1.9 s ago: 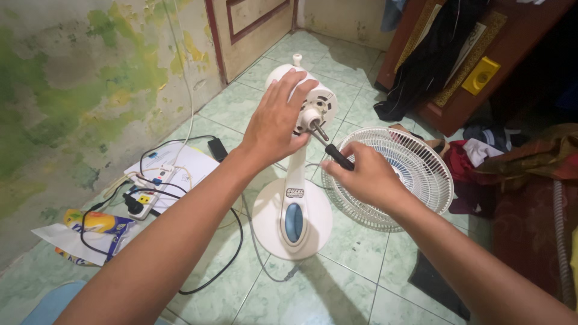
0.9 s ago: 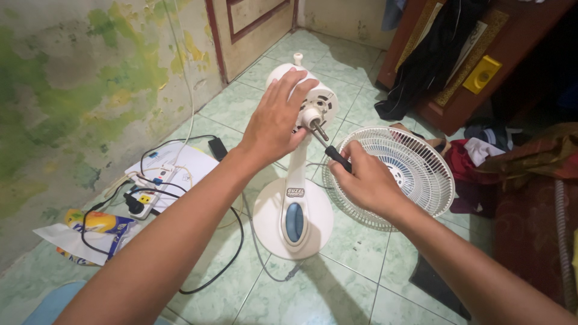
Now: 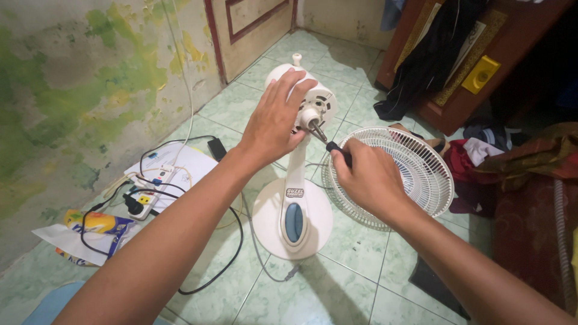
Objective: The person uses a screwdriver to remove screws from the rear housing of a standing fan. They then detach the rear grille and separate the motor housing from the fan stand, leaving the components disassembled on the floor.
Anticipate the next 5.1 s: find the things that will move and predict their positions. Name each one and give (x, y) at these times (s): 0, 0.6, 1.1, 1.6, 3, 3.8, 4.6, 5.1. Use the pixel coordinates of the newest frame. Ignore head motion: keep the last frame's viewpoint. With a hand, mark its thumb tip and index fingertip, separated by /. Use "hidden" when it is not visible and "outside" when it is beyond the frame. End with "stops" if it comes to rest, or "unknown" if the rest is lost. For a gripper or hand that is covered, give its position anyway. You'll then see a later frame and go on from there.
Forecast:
black-handled screwdriver: (333, 149) (335, 150) (335, 151) (339, 151) (341, 133) (354, 147) (477, 286) (474, 314)
left hand: (304, 132)/(313, 82) (303, 130)/(313, 83) (303, 131)/(314, 84) (302, 133)/(313, 83) (303, 146)/(304, 137) (281, 171)/(281, 157) outside outside
right hand: (334, 153)/(344, 157) (337, 164)/(349, 155) (337, 164)/(349, 155) (342, 162)/(352, 160) (312, 132)/(318, 133) (333, 149)/(336, 156) (465, 293)/(476, 297) (472, 323)/(483, 312)

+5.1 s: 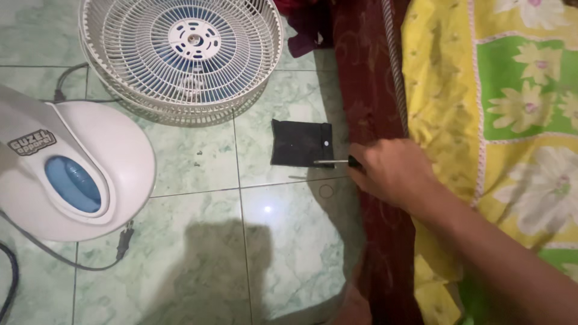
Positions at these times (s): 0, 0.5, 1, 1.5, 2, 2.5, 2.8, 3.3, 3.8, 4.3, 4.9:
black-handled screwdriver: (350, 162) (349, 214) (385, 244) (382, 259) (348, 228) (234, 169) (200, 165) (101, 118) outside outside outside
left hand: (376, 166)/(378, 159) (403, 252)/(401, 249) outside (406, 294)/(403, 281) (353, 243)/(356, 242) (200, 198)/(192, 195) (178, 181)/(171, 183) (4, 179)/outside unknown
right hand: (350, 172)/(356, 155) (353, 226)/(352, 213) (409, 253)/(384, 234) (403, 269)/(383, 249) (349, 241)/(350, 235) (235, 184)/(241, 172) (202, 178)/(206, 163) (103, 133)/(98, 109) outside outside outside

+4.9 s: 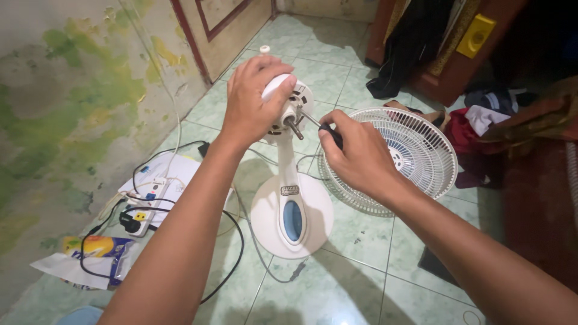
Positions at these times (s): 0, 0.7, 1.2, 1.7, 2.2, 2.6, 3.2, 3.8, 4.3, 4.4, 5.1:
left hand: (292, 84)/(289, 71) (293, 84)/(289, 70) (292, 84)/(290, 76) (291, 84)/(295, 82) (298, 124)/(308, 114) (303, 126)/(309, 121) stops
right hand: (323, 133)/(323, 125) (327, 130)/(327, 125) (316, 133)/(331, 138) (315, 131)/(336, 135) (315, 133)/(336, 135) (314, 134)/(335, 136) (314, 132)/(334, 135) (327, 130)/(340, 145) (323, 136)/(339, 142) stops

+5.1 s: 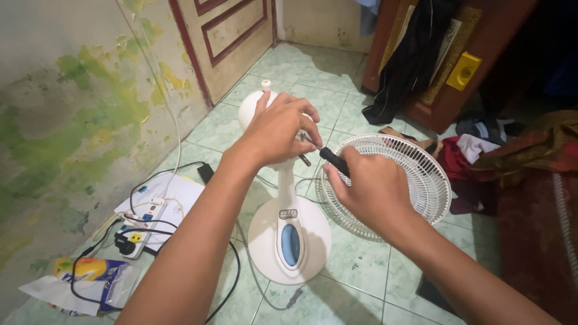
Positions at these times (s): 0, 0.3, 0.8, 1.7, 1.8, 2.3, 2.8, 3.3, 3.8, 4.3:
right hand: (328, 167)/(345, 171) (335, 165)/(347, 177) (335, 166)/(355, 183) (336, 169)/(355, 184) (338, 166)/(354, 187) (339, 176)/(353, 179) (336, 164)/(352, 182) (334, 165)/(350, 178) (336, 164)/(350, 181) (333, 169)/(353, 180)

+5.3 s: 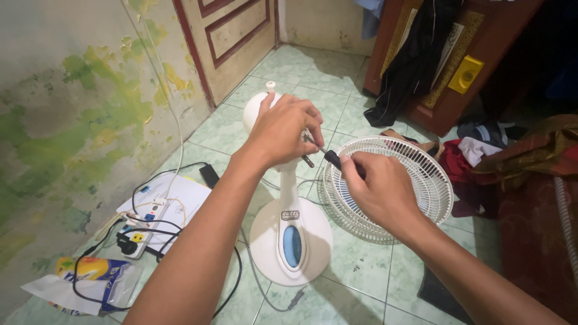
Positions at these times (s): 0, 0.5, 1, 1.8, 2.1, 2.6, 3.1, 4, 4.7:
right hand: (342, 161)/(350, 179) (335, 173)/(350, 163) (339, 166)/(349, 175) (340, 162)/(350, 175) (339, 172)/(352, 164) (338, 164)/(347, 174) (332, 169)/(348, 156) (335, 162)/(351, 177) (339, 162)/(345, 171)

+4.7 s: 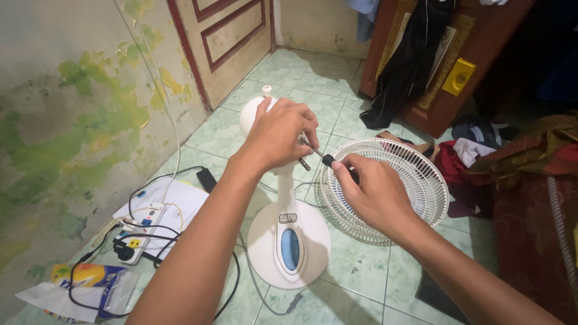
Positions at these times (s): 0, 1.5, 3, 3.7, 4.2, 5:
black-handled screwdriver: (330, 162) (331, 162) (334, 160) (333, 158) (335, 163) (355, 182)
left hand: (306, 153)/(311, 151) (305, 152)/(313, 153) (302, 147)/(305, 147) (299, 125)/(302, 123) (294, 128)/(300, 129) (348, 154)/(355, 154)
right hand: (335, 166)/(341, 174) (334, 174)/(344, 164) (335, 168)/(347, 166) (334, 166)/(345, 165) (341, 169)/(350, 170) (360, 188)/(371, 189)

